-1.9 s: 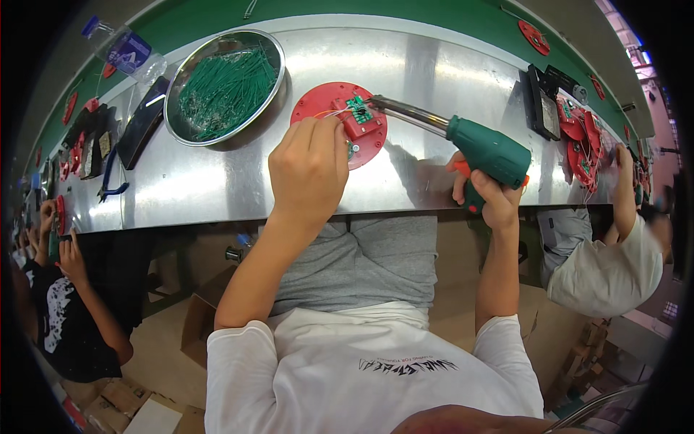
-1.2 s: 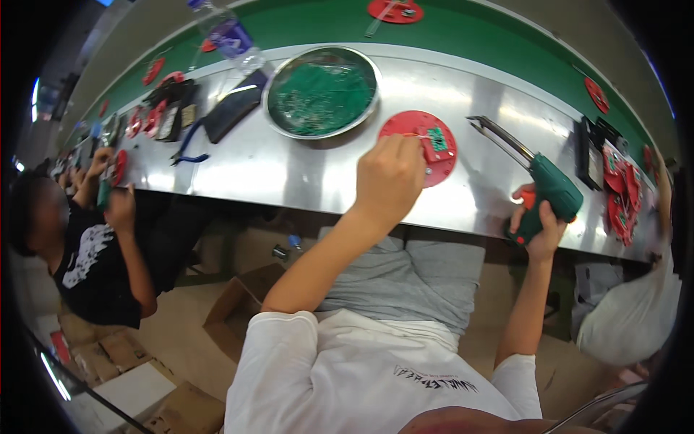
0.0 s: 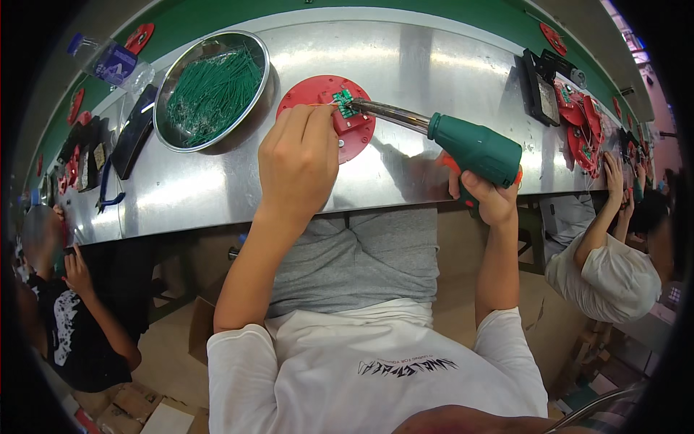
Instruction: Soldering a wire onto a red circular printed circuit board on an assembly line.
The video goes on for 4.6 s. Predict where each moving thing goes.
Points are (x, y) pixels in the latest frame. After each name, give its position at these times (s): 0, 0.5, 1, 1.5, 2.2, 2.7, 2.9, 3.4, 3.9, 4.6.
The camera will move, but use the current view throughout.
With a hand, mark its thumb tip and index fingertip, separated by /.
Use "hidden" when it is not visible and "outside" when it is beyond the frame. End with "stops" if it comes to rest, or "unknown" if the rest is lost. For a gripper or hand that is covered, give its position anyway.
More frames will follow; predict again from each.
green soldering gun: (475, 150) (478, 152) (482, 146) (493, 141) (550, 127) (550, 134) (552, 138) (552, 149) (553, 152) (553, 144)
red disc with circuit board: (327, 118) (320, 122) (315, 125) (318, 125) (329, 120) (365, 108) (392, 100) outside outside outside
red disc with circuit board: outside outside outside outside outside outside outside outside outside (411, 80)
left hand: (327, 123)/(330, 110) (329, 128)/(332, 115) (329, 128)/(333, 114) (331, 127)/(333, 114) (328, 129)/(334, 112) (325, 125)/(330, 114) (326, 127)/(325, 109) outside outside (384, 72)/(410, 47)
right hand: (458, 173)/(450, 149) (460, 177)/(451, 153) (465, 174)/(457, 144) (475, 164)/(464, 142) (544, 135)/(522, 125) (544, 140)/(523, 131) (547, 144)/(527, 134) (547, 150)/(531, 138) (544, 148)/(529, 136) (546, 142)/(529, 139)

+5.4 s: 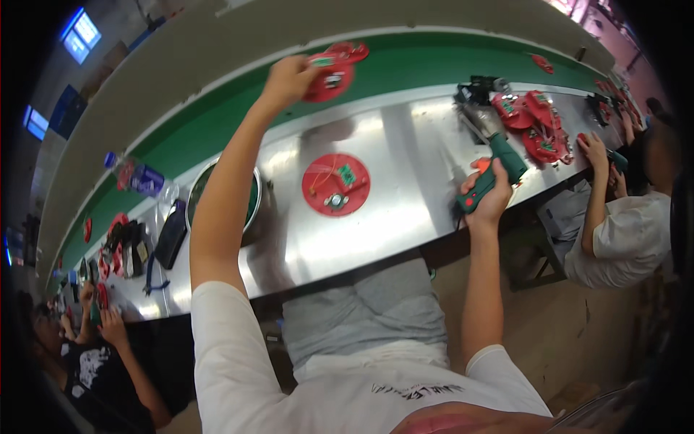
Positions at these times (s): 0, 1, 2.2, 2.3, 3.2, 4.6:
green soldering gun: (504, 159) (503, 158) (496, 157) (490, 158) (501, 152) (491, 166)
red disc with circuit board: (327, 78) (356, 164) stops
thin green wire: hidden hidden (206, 187) (202, 191) (183, 181) (238, 186)
left hand: (317, 71)/(312, 77) (256, 191)/(241, 184) (202, 195)/(204, 192) (202, 196)/(204, 193) (185, 190)/(182, 183) (237, 193)/(236, 189)
right hand: (498, 160)/(482, 163) (497, 162)/(480, 160) (490, 162)/(475, 162) (490, 162)/(473, 163) (496, 161)/(479, 161) (480, 176)/(467, 167)

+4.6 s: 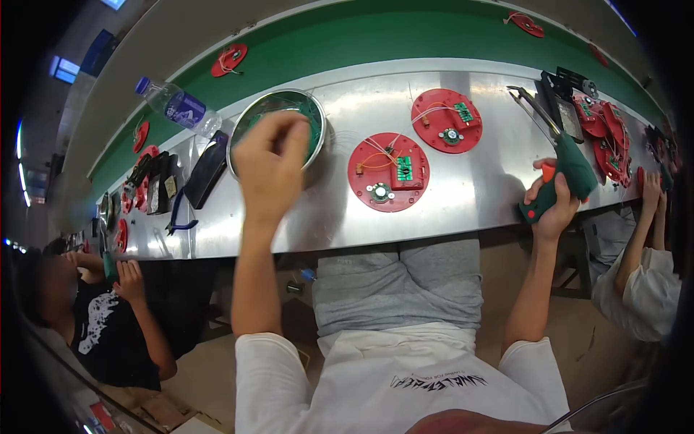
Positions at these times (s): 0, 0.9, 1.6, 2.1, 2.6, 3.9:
green soldering gun: (573, 167) (501, 222) (506, 216) (514, 221) (509, 227) (525, 216)
thin green wire: (304, 117) (396, 169) stops
left hand: (302, 125)/(301, 121) (388, 177)/(387, 172) (387, 175)/(387, 170) (388, 177)/(388, 170) (388, 182)/(393, 169) (388, 185)/(392, 173)
right hand: (561, 174)/(549, 160) (486, 245)/(485, 228) (490, 243)/(486, 224) (495, 242)/(491, 218) (489, 250)/(490, 229) (503, 240)/(497, 215)

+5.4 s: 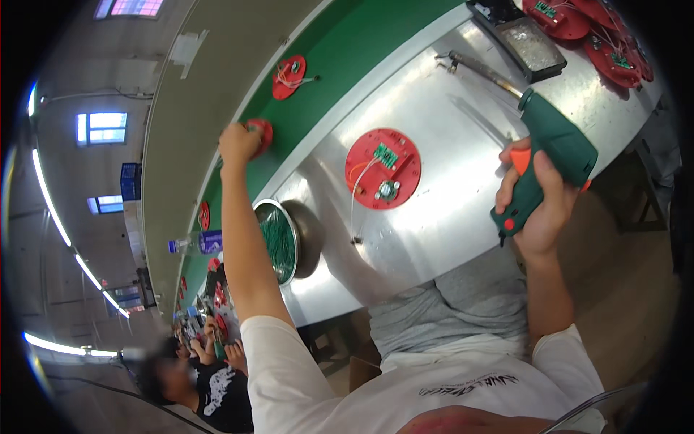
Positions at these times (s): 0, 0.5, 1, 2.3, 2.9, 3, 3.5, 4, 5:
green soldering gun: (555, 139) (541, 144) (545, 130) (542, 116) (538, 121) (531, 124) (526, 126) (528, 145) (472, 269)
red disc with circuit board: (288, 77) (293, 75) (277, 172) (365, 250) stops
thin green wire: hidden hidden hidden hidden (251, 222) (252, 216) (256, 216) (270, 236) (364, 248)
left hand: (254, 131)/(244, 132) (290, 68)/(273, 88) (246, 142)/(251, 130) (292, 220)/(289, 216) (250, 228)/(247, 221) (251, 224)/(248, 216) (256, 224)/(256, 218) (270, 244)/(269, 237) (363, 258)/(360, 256)
right hand: (542, 152)/(520, 143) (522, 157)/(511, 146) (526, 142)/(511, 138) (534, 128)/(514, 127) (529, 136)/(512, 132) (523, 140)/(507, 137) (518, 141)/(503, 138) (516, 166)/(498, 145) (465, 294)/(457, 272)

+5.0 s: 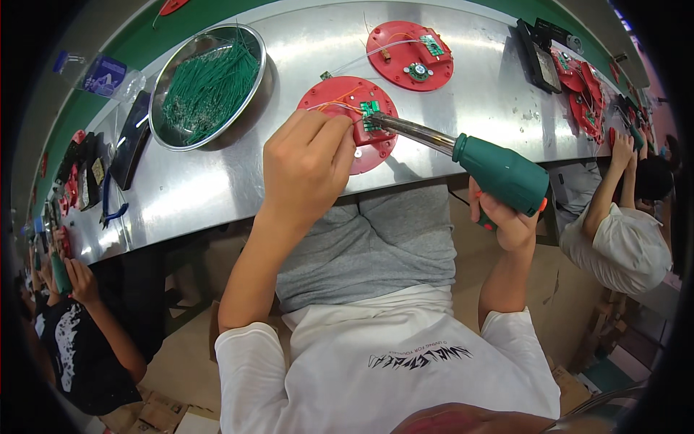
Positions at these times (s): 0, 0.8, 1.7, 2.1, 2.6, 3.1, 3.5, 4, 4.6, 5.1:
green soldering gun: (499, 174) (513, 168) (523, 178) (499, 185) (502, 175) (539, 155) (547, 98) (547, 108) stops
red disc with circuit board: (349, 124) (349, 124) (349, 124) (349, 124) (349, 124) (349, 124) (352, 123) (406, 139) outside outside
red disc with circuit board: (173, 4) (173, 4) (173, 4) (173, 4) (173, 4) (173, 4) (173, 4) (173, 4) (173, 4) outside
left hand: (347, 133)/(347, 127) (347, 132)/(347, 126) (312, 122)/(315, 106) (345, 131)/(352, 120) (344, 137)/(354, 123) (343, 139)/(353, 121) (346, 130)/(350, 121) (389, 163)/(413, 114) outside outside
right hand: (480, 200)/(476, 176) (494, 195)/(485, 165) (498, 200)/(489, 166) (477, 210)/(478, 174) (485, 202)/(480, 176) (527, 176)/(510, 144) (538, 106)/(515, 94) (540, 108)/(520, 102) (542, 109)/(521, 101) (536, 105)/(518, 101)

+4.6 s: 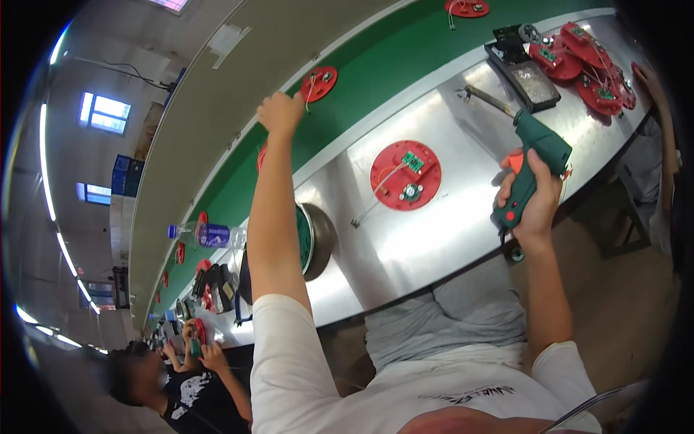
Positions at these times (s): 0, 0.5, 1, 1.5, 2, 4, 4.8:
red disc with circuit board: (318, 84) (319, 71) (377, 261) (367, 258) stops
thin green wire: hidden hidden hidden hidden (269, 205) (288, 204) (288, 207)
left hand: (300, 97)/(281, 99) (304, 73)/(307, 80) (357, 253)/(354, 260) (296, 216)/(294, 215) (263, 209)/(268, 203) (282, 210)/(288, 205) (282, 211)/(284, 205)
right hand: (534, 151)/(514, 154) (527, 150)/(511, 156) (535, 144)/(512, 149) (537, 142)/(517, 146) (550, 139)/(526, 142) unknown

